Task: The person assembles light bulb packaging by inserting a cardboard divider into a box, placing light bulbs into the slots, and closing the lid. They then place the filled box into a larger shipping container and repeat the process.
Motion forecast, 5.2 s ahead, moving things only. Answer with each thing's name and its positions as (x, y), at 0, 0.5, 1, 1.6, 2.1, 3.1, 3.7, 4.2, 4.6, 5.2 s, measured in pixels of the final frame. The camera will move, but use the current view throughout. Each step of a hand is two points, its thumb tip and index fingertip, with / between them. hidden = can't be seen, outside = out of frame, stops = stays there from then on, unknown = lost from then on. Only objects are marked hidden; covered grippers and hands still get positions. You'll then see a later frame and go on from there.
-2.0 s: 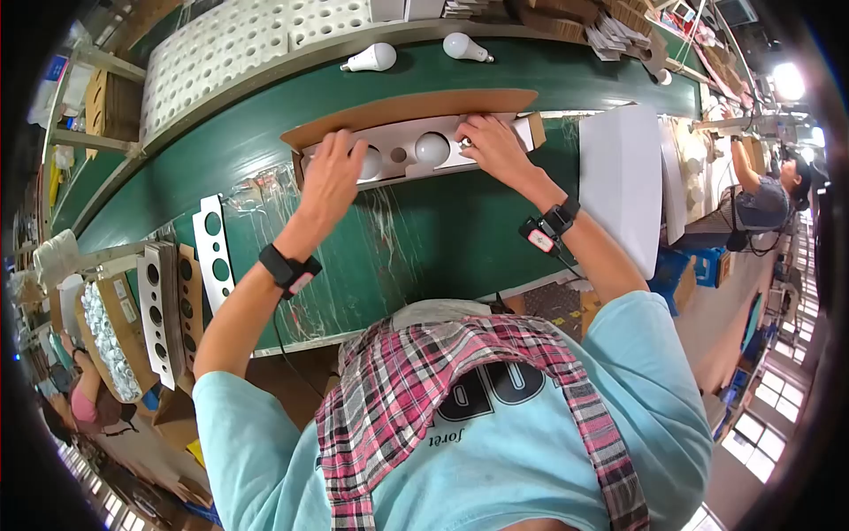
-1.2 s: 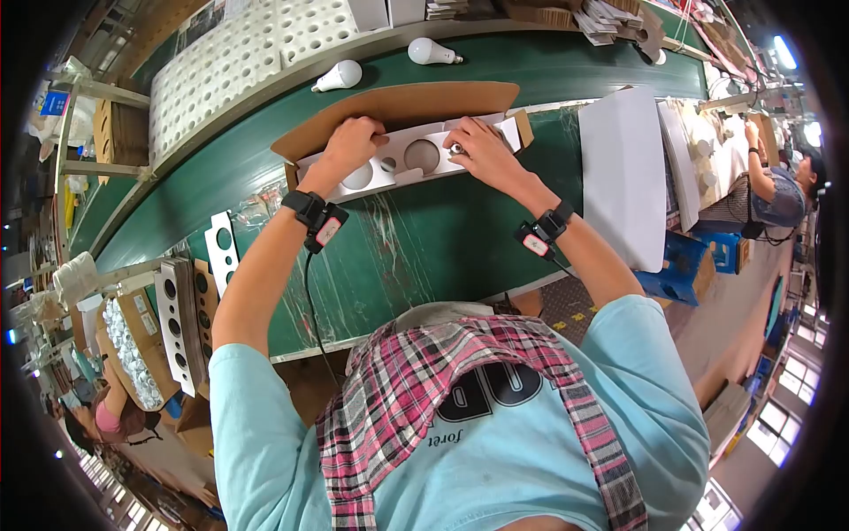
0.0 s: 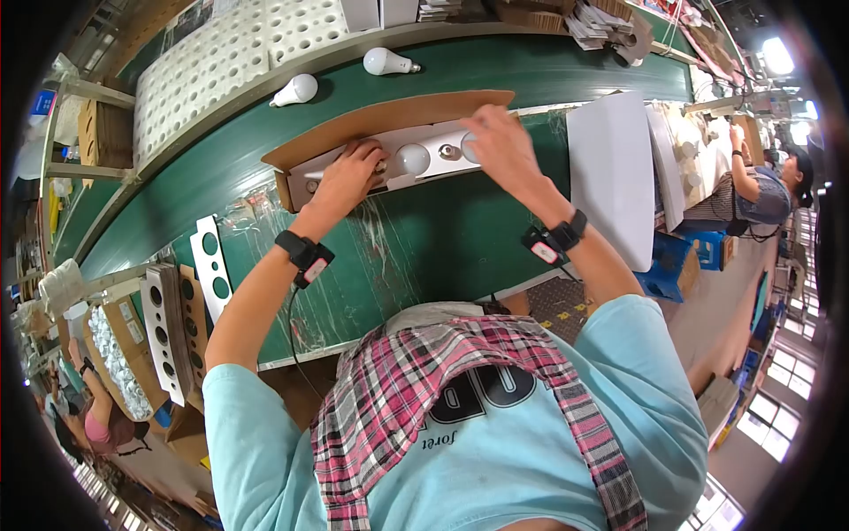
long white cardboard box: (395, 146) (395, 146) (397, 157) (438, 91) (331, 96) stops
white cardboard divider with holes: (397, 159) (398, 160) (396, 165) (438, 101) (328, 100) stops
white LED light bulb: (297, 90) (297, 90) (297, 90) (297, 90) (297, 90) (368, 206) (370, 218) stops
white LED light bulb: (389, 62) (389, 62) (389, 62) (389, 62) (389, 62) (362, 163) (381, 176) (384, 171) (386, 174) (388, 176)
white cardboard divider with holes: (194, 319) (194, 319) (194, 319) (194, 319) (194, 319) (194, 319) (197, 331) (168, 341) (210, 304) (202, 299)
left hand: (377, 176)/(385, 156) (380, 179)/(386, 158) (311, 213)/(315, 206) (353, 149)/(358, 141) (276, 89)/(274, 66) (361, 218)/(342, 191) (216, 358)/(195, 361) (186, 384)/(186, 383) (202, 319)/(198, 321) (171, 349)/(139, 324)
right hand: (471, 142)/(467, 125) (504, 139)/(500, 132) (480, 175)/(470, 167) (525, 113)/(521, 110) (478, 78)/(471, 74) (370, 183)/(363, 141) (380, 195)/(377, 157) (382, 193)/(379, 155) (379, 197)/(378, 158) (375, 200)/(377, 164)

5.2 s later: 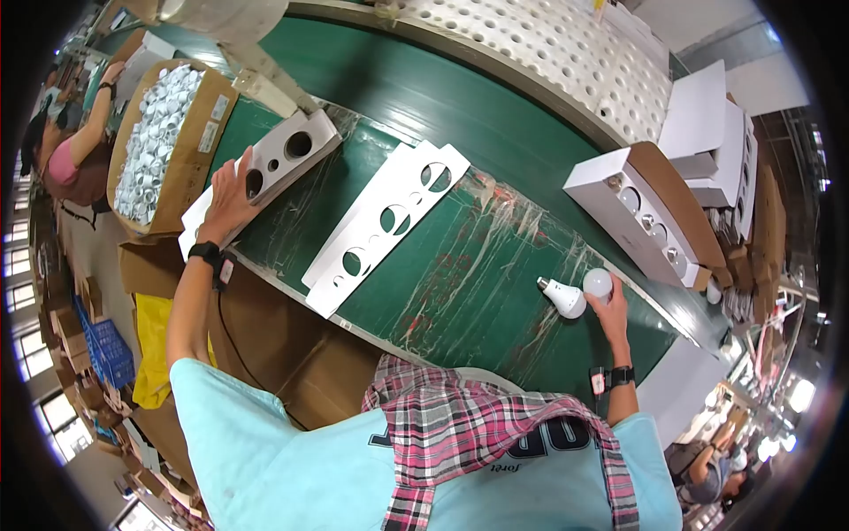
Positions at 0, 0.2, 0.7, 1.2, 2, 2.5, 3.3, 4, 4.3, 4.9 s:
white LED light bulb: (565, 299) (565, 299) (565, 299) (565, 299) (575, 310) (584, 316) stops
white LED light bulb: (598, 284) (595, 284) (604, 288) (617, 335) stops
white cardboard divider with holes: (256, 179) (259, 197) (411, 216) (423, 239) stops
long white cardboard box: (681, 385) (681, 385) (681, 385) (681, 385) (672, 397) (682, 392) (682, 331) (627, 297) (617, 298) (639, 304)
left hand: (255, 204)/(249, 146) (259, 222)/(244, 158) (406, 256)/(399, 196) (569, 329)/(599, 296) (562, 317)/(581, 293) (597, 342)/(623, 302) (668, 291)/(675, 291) (583, 226)/(575, 223) (594, 248)/(591, 231) (626, 330)/(642, 304)
right hand: (588, 296)/(607, 273) (586, 297)/(605, 274) (599, 298)/(618, 282) (631, 348)/(652, 340) (683, 401)/(697, 405) (702, 392)/(696, 397) (723, 362)/(732, 361) (682, 342)/(674, 338) (698, 284)/(696, 279) (728, 296)/(719, 278)

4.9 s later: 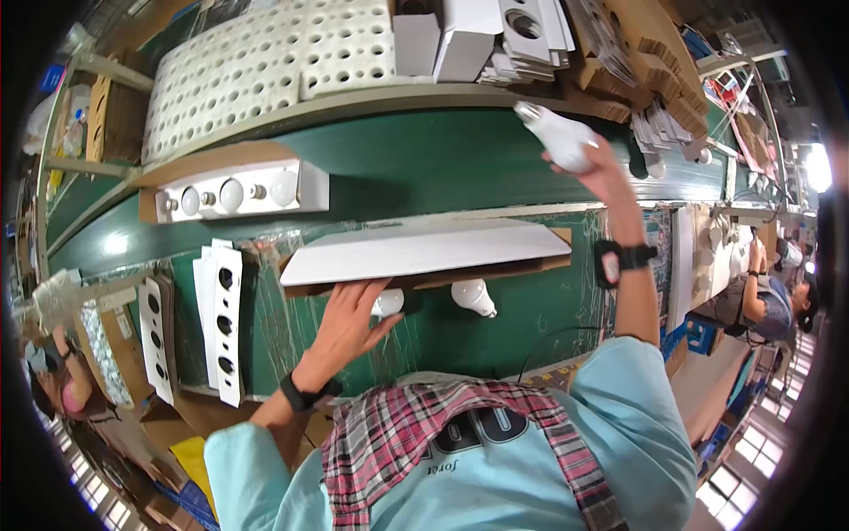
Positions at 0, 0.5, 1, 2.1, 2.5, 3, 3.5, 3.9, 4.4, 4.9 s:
white LED light bulb: (472, 295) (472, 295) (472, 295) (472, 295) (472, 295) (472, 295) (469, 289) (463, 299) (507, 297) (468, 340)
long white cardboard box: (424, 258) (417, 240) (420, 249) (418, 244) (413, 254) (414, 234) (445, 247) (446, 255) (443, 248) (426, 256)
white LED light bulb: (560, 138) (460, 259) (433, 265) (369, 255) stops
left hand: (394, 315)/(387, 276) (385, 295)/(401, 278) (352, 297)/(359, 279) (356, 296)/(364, 284) (367, 287)/(388, 263) (368, 290)/(391, 275) (377, 282)/(361, 234) (375, 288)/(359, 253) (405, 292)/(414, 268) (427, 310)/(440, 302)
right hand: (582, 144)/(558, 125) (491, 280)/(452, 239) (451, 275)/(440, 244) (354, 270)/(379, 249) (399, 252)/(389, 210) (409, 188)/(408, 160) (468, 294)/(489, 267) (463, 307)/(479, 288) (535, 332)/(519, 269) (484, 383)/(472, 313)

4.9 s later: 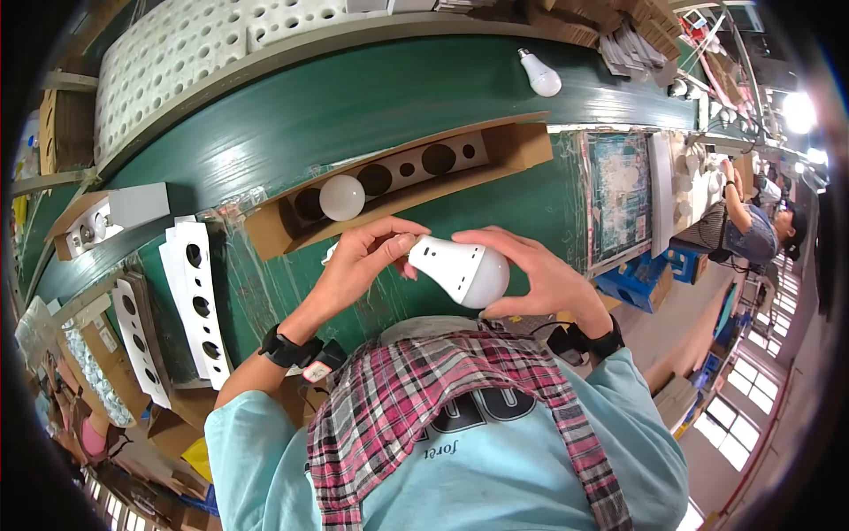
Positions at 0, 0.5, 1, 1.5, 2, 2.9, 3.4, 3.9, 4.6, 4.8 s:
white LED light bulb: (332, 252) (332, 252) (332, 252) (332, 252) (332, 252) (332, 252) (332, 252) (332, 252) (409, 294) (407, 294)
white LED light bulb: (460, 269) (439, 169) (414, 175) stops
long white cardboard box: (401, 182) (392, 186) (393, 190) (417, 177) (452, 174) (399, 176) stops
white LED light bulb: (540, 74) (540, 74) (540, 74) (501, 76) (607, 129) (501, 146) (470, 149) (480, 152) (487, 151) (487, 151)
left hand: (410, 241)/(423, 232) (365, 227)/(379, 204) (364, 228)/(381, 208) (379, 233)/(384, 204) (519, 202)/(509, 154) (365, 232)/(367, 194) (354, 226)/(361, 215) (337, 275)/(319, 247) (393, 274)/(384, 238) (415, 279)/(411, 240)
right hand: (485, 314)/(461, 236) (437, 165)/(444, 168) (409, 181)/(428, 163) (517, 72)/(522, 76) (599, 166)/(627, 114) (499, 175)/(509, 141) (467, 169)/(479, 143) (472, 164)/(494, 142) (415, 280)/(418, 246) (418, 267)/(423, 236)

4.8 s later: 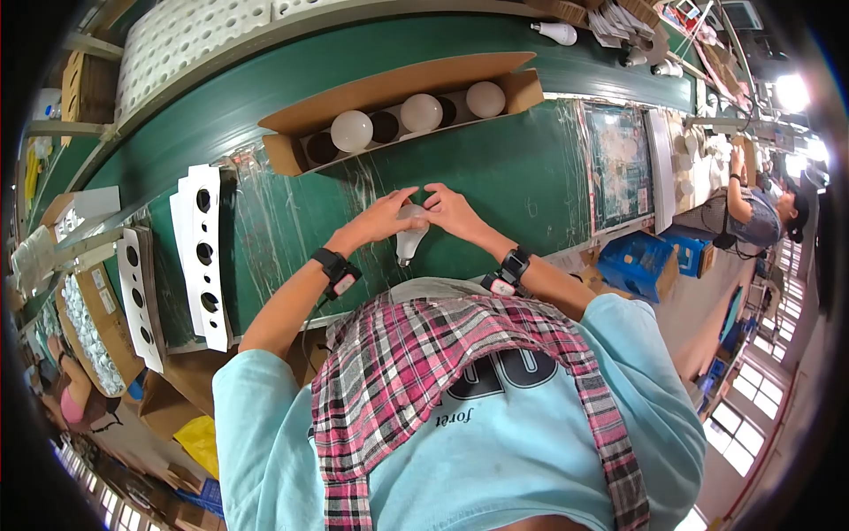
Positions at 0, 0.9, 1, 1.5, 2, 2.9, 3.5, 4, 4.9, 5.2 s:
white LED light bulb: (410, 232) (428, 194) (433, 195) (395, 114) (382, 123) (383, 116) stops
white cardboard divider with holes: (204, 254) (204, 254) (204, 254) (204, 254) (204, 254) (196, 228) (219, 227) (194, 219) (363, 54) (454, 46)
white LED light bulb: (557, 33) (557, 33) (557, 33) (557, 33) (557, 33) (519, 41) (534, 75) (359, 189) (418, 205) (577, 161)
left hand: (419, 225)/(415, 190) (397, 204)/(399, 163) (403, 213)/(400, 160) (348, 168)/(358, 148) (336, 170)/(352, 152) (214, 160)/(209, 144) (223, 297)/(175, 281) (191, 293)/(174, 282) (332, 168)/(338, 150) (459, 122)/(463, 120)
right hand: (422, 215)/(427, 188) (477, 221)/(480, 195) (484, 219)/(487, 194) (430, 128)/(426, 108) (401, 128)/(400, 120) (522, 34)/(512, 41) (578, 70)/(516, 65) (393, 219)/(365, 160) (412, 254)/(400, 173) (561, 196)/(556, 124)

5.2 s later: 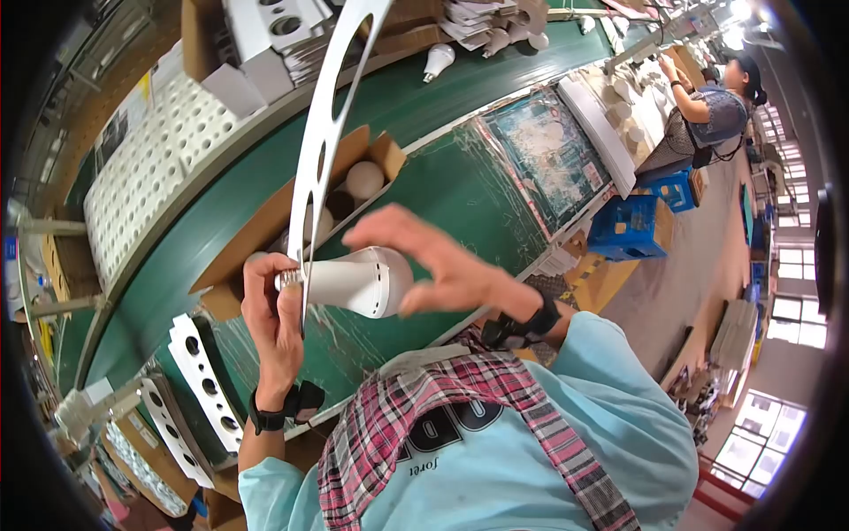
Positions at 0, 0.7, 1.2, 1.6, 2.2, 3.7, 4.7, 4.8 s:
white cardboard divider with holes: (322, 146) (452, 220) (428, 229) (398, 246) (397, 241) (312, 221) (287, 222) (292, 220)
white LED light bulb: (356, 281) (402, 287) (385, 320) (365, 339) (370, 323) (239, 296) (225, 294) (233, 290)
white LED light bulb: (438, 60) (418, 76) (490, 168) (454, 226) (436, 228) (348, 206) (319, 205) (320, 204)
left hand: (280, 279)/(287, 270) (375, 283)/(371, 272) (365, 319)/(357, 308) (350, 338)/(340, 331) (370, 314)/(360, 312) (231, 305)/(223, 300) (210, 285)/(209, 282) (217, 281)/(216, 278)
right hand: (390, 298)/(363, 226) (420, 75)/(415, 66) (470, 174)/(470, 160) (446, 217)/(461, 206) (423, 224)/(448, 205) (365, 210)/(362, 192) (330, 200)/(328, 186) (329, 197)/(327, 185)

